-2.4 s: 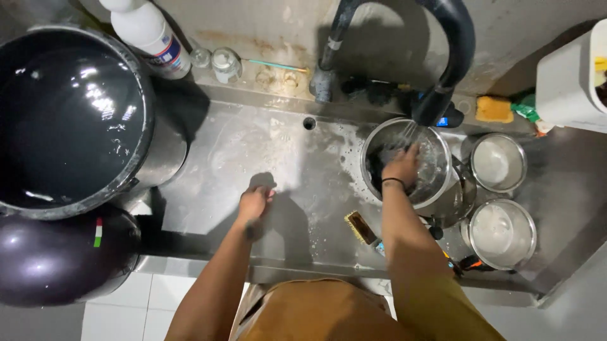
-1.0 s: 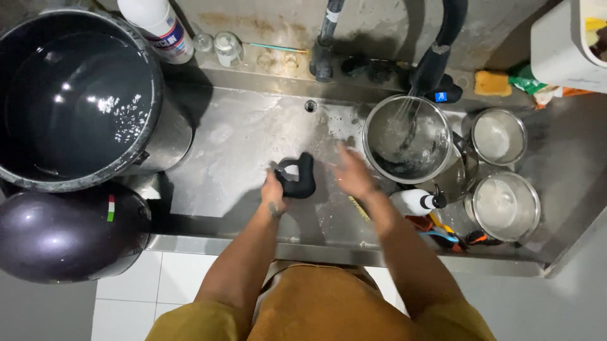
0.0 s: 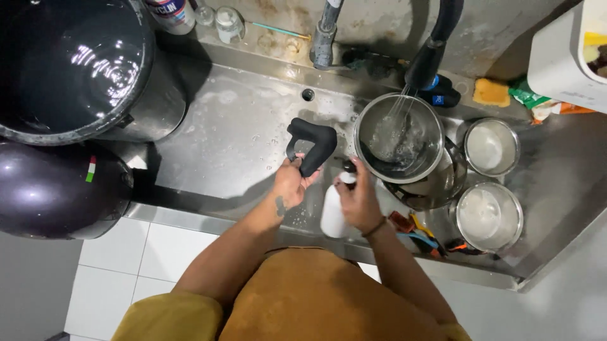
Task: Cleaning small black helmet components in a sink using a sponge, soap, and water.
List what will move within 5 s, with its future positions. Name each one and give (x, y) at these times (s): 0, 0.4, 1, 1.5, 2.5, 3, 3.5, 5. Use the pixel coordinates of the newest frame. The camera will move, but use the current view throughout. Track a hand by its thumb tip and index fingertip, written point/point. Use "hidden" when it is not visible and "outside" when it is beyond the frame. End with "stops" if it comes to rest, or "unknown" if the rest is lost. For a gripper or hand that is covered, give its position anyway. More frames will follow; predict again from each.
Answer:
black helmet cheek pad: (317, 144) (313, 143) (305, 159) (278, 159) (289, 166) (286, 164) (280, 166) (289, 159)
white pump soap bottle: (337, 207) (331, 200) (337, 193) (395, 198) (386, 187) stops
yellow scrub brush: (347, 196) (347, 196) (347, 196) (347, 196) (398, 133) (298, 155) (295, 151) (301, 155)
left hand: (297, 159)/(303, 157) (292, 161)/(299, 158) (283, 161)/(288, 165) (279, 181)/(281, 189) (280, 171)/(285, 161) (287, 181)/(293, 150) (291, 178)/(287, 145) (292, 173)/(287, 145)
right hand: (337, 180)/(354, 156) (333, 168)/(344, 149) (326, 164)/(332, 145) (401, 198)/(426, 190) (391, 139)/(408, 124) (301, 149)/(309, 135) (296, 150)/(301, 138) (303, 158)/(306, 149)

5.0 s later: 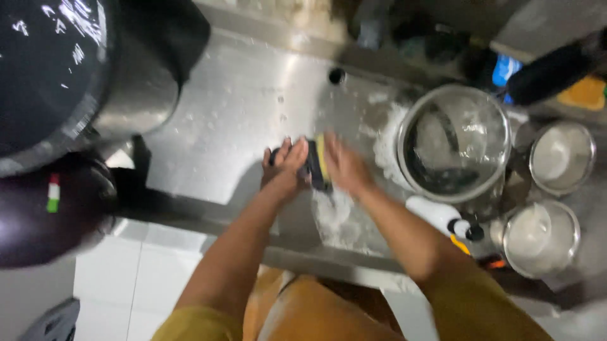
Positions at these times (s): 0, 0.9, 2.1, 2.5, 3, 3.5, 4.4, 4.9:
black helmet cheek pad: (309, 166) (313, 170) (298, 152) (300, 156) (305, 168) (298, 173) (319, 170) (324, 164)
yellow scrub brush: (322, 158) (328, 201) (301, 160) (309, 181) (305, 143) (301, 157) (418, 139) (323, 190)
left hand: (313, 184)/(307, 147) (310, 181)/(309, 151) (303, 187)/(298, 157) (301, 188)/(295, 151) (303, 188)/(298, 154) (303, 188)/(299, 157) (306, 174)/(316, 160) (315, 184)/(317, 153)
right hand: (325, 164)/(329, 150) (323, 194)/(324, 175) (301, 168)/(302, 146) (308, 183)/(306, 165) (306, 154)/(310, 133) (303, 162)/(304, 139) (420, 135)/(439, 120) (321, 184)/(326, 166)

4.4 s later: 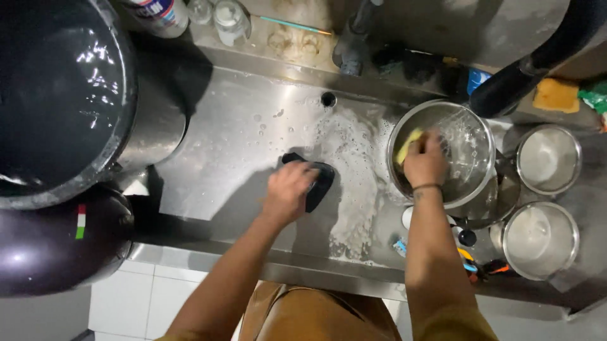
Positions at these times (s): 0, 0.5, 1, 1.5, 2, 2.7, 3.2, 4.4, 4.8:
black helmet cheek pad: (317, 182) (322, 176) (321, 184) (320, 177) (310, 182) (309, 165) (307, 171) (417, 154) (418, 166)
yellow scrub brush: (409, 147) (323, 199) (334, 162) (334, 209) (404, 152) (313, 189) (314, 174) (386, 221) (386, 221)
left hand: (305, 187)/(314, 173) (316, 195)/(315, 166) (317, 191)/(317, 166) (319, 189)/(309, 163) (292, 187)/(306, 162) (302, 178)/(294, 177) (304, 187)/(304, 176) (357, 173)/(355, 159) (415, 174)/(410, 165)
right hand: (409, 143)/(427, 128) (321, 194)/(324, 177) (333, 166)/(342, 152) (332, 216)/(335, 197) (403, 152)/(425, 138) (314, 195)/(311, 176) (320, 185)/(320, 164) (431, 148)/(441, 130) (431, 151)/(433, 145)

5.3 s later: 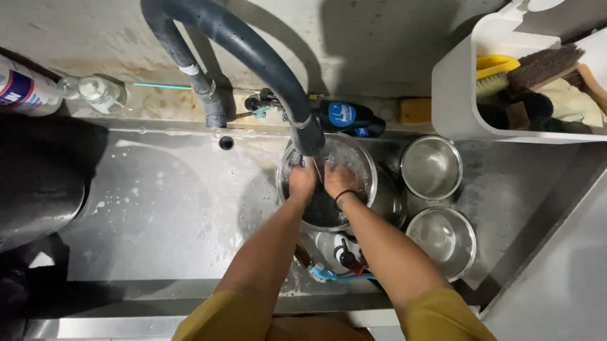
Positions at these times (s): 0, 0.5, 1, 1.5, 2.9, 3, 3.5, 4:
black helmet cheek pad: (322, 197) (324, 184) (324, 192) (308, 199) (230, 228) (227, 232) (217, 219) (184, 227)
small black helmet strap: hidden hidden hidden hidden (299, 182) (278, 201) (230, 210) hidden
left hand: (311, 169)/(306, 169) (309, 160)/(310, 168) (314, 164)/(309, 174) (289, 162)/(286, 169) (189, 214)/(210, 215) (184, 219)/(206, 216) (206, 225)/(218, 225) (143, 225)/(154, 214)
right hand: (326, 165)/(334, 171) (329, 153)/(333, 168) (326, 173)/(333, 179) (333, 195)/(340, 181) (295, 190)/(300, 189) (265, 210)/(274, 206) (227, 210)/(240, 211) (191, 205)/(205, 199)

